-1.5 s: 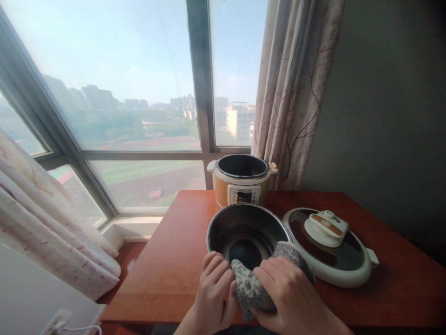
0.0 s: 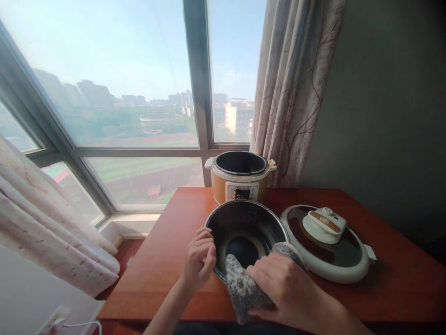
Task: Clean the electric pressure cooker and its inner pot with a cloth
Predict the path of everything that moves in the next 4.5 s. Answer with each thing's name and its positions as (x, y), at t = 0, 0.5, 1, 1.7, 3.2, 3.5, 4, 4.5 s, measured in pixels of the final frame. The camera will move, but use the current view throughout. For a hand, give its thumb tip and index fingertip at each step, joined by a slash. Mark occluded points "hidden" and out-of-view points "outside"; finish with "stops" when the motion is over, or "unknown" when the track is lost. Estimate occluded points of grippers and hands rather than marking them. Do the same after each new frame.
gray patterned cloth: (257, 282) (263, 279) (262, 283) (262, 280) (271, 276) (271, 275) (264, 276) (266, 272)
left hand: (214, 246)/(210, 267) (221, 264)/(216, 280) (222, 266)/(220, 291) (219, 270)/(225, 275) (223, 247)/(222, 260) (229, 269)/(227, 274) (231, 277)/(234, 286) (219, 252)/(217, 265)
right hand: (248, 311)/(248, 278) (258, 305)/(262, 284) (240, 304)/(242, 283) (257, 309)/(264, 287) (276, 297)/(267, 279) (274, 297)/(262, 279) (249, 297)/(244, 274) (266, 309)/(263, 273)

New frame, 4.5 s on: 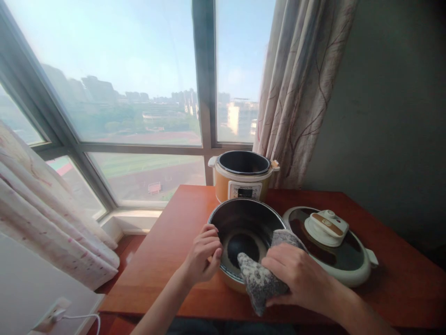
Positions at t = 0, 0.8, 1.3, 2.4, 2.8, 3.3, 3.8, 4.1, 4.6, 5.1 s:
dark metal inner pot: (247, 241) (249, 243) (245, 248) (246, 243) (244, 244) (253, 237) (255, 238) (246, 239) (249, 236) (256, 241)
gray patterned cloth: (267, 272) (265, 280) (268, 281) (260, 282) (270, 272) (268, 270) (265, 273) (267, 270) (266, 268) (264, 282)
left hand: (221, 250)/(218, 262) (227, 276)/(234, 286) (212, 245)/(205, 262) (220, 263)/(218, 282) (215, 243)/(208, 258) (234, 268)/(237, 277) (230, 262)/(227, 273) (220, 245)/(213, 258) (235, 275)/(238, 282) (229, 263)/(229, 280)
right hand: (266, 307)/(264, 272) (237, 300)/(250, 288) (260, 319)/(262, 284) (241, 311)/(250, 284) (268, 306)/(265, 271) (248, 283)/(251, 277) (245, 287)/(251, 278) (267, 305)/(267, 273) (256, 289)/(263, 278) (254, 302)/(261, 284)

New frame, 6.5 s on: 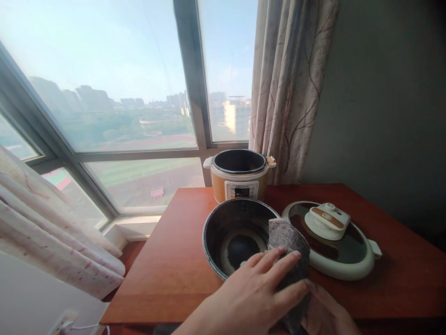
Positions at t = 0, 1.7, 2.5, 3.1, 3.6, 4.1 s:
gray patterned cloth: (288, 261) (261, 243) (269, 251) (264, 260) (260, 239) (255, 269)
left hand: (292, 325)/(314, 284) (280, 239)/(283, 234) (252, 269)/(271, 266) (254, 276)/(261, 274) (272, 243)/(275, 224) (230, 267)/(238, 276)
right hand: (311, 281)/(292, 280) (288, 239)/(286, 228) (289, 238)/(285, 226) (290, 238)/(287, 227) (291, 238)/(286, 228) (293, 240)/(291, 231)

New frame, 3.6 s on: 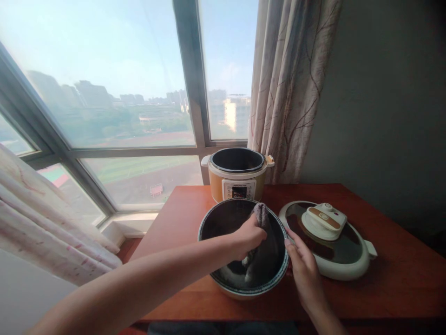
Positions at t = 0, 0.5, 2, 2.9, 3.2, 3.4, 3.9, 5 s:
gray patterned cloth: (256, 238) (249, 268) (248, 271) (261, 243) (275, 242) (278, 256) (259, 273) hidden
left hand: (268, 243)/(271, 223) (225, 266)/(233, 275) (233, 272)/(238, 276) (272, 230)/(268, 223) (270, 253)/(272, 241) (269, 269)/(274, 263) (244, 285)/(271, 280) unknown

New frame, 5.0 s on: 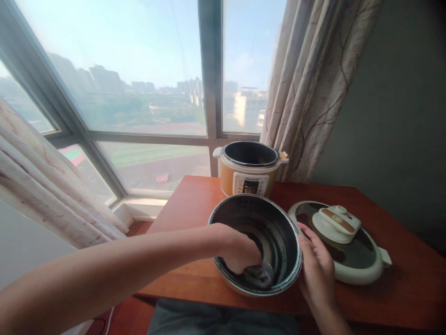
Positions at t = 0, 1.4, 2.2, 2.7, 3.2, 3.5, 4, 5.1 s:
dark metal inner pot: (255, 246) (256, 243) (256, 240) (258, 236) (251, 240) (248, 242) (248, 242) (248, 239)
gray patterned cloth: hidden hidden (278, 256) (290, 241) (248, 265) (262, 266) (260, 234) (242, 264)
right hand: (299, 234)/(299, 224) (292, 217)/(290, 214) (297, 257)/(300, 242) (300, 250)/(303, 236) (294, 240)/(293, 227) (288, 229)/(287, 219) stops

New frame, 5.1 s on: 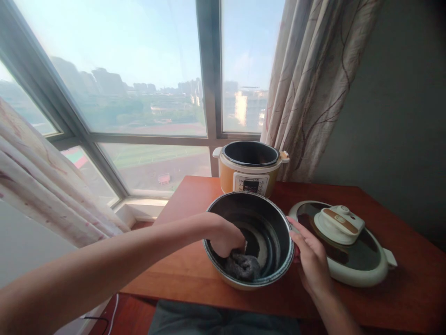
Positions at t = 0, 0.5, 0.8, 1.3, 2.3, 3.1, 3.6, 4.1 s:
gray patterned cloth: (242, 266) (263, 259) (255, 230) (251, 227) (246, 269) (264, 237) (266, 267) (246, 269)
left hand: (226, 253)/(231, 265) (257, 260)/(265, 259) (256, 218)/(258, 216) (254, 216)/(254, 217) (223, 263)/(236, 279) (274, 227)/(277, 222) (242, 272)/(254, 273) (228, 263)/(233, 266)
right hand: (289, 230)/(286, 219) (282, 215)/(278, 212) (283, 215)/(277, 211) (288, 254)/(290, 237) (296, 230)/(294, 220) (294, 248)/(294, 232) (294, 247)/(295, 231) (294, 235)/(294, 222)

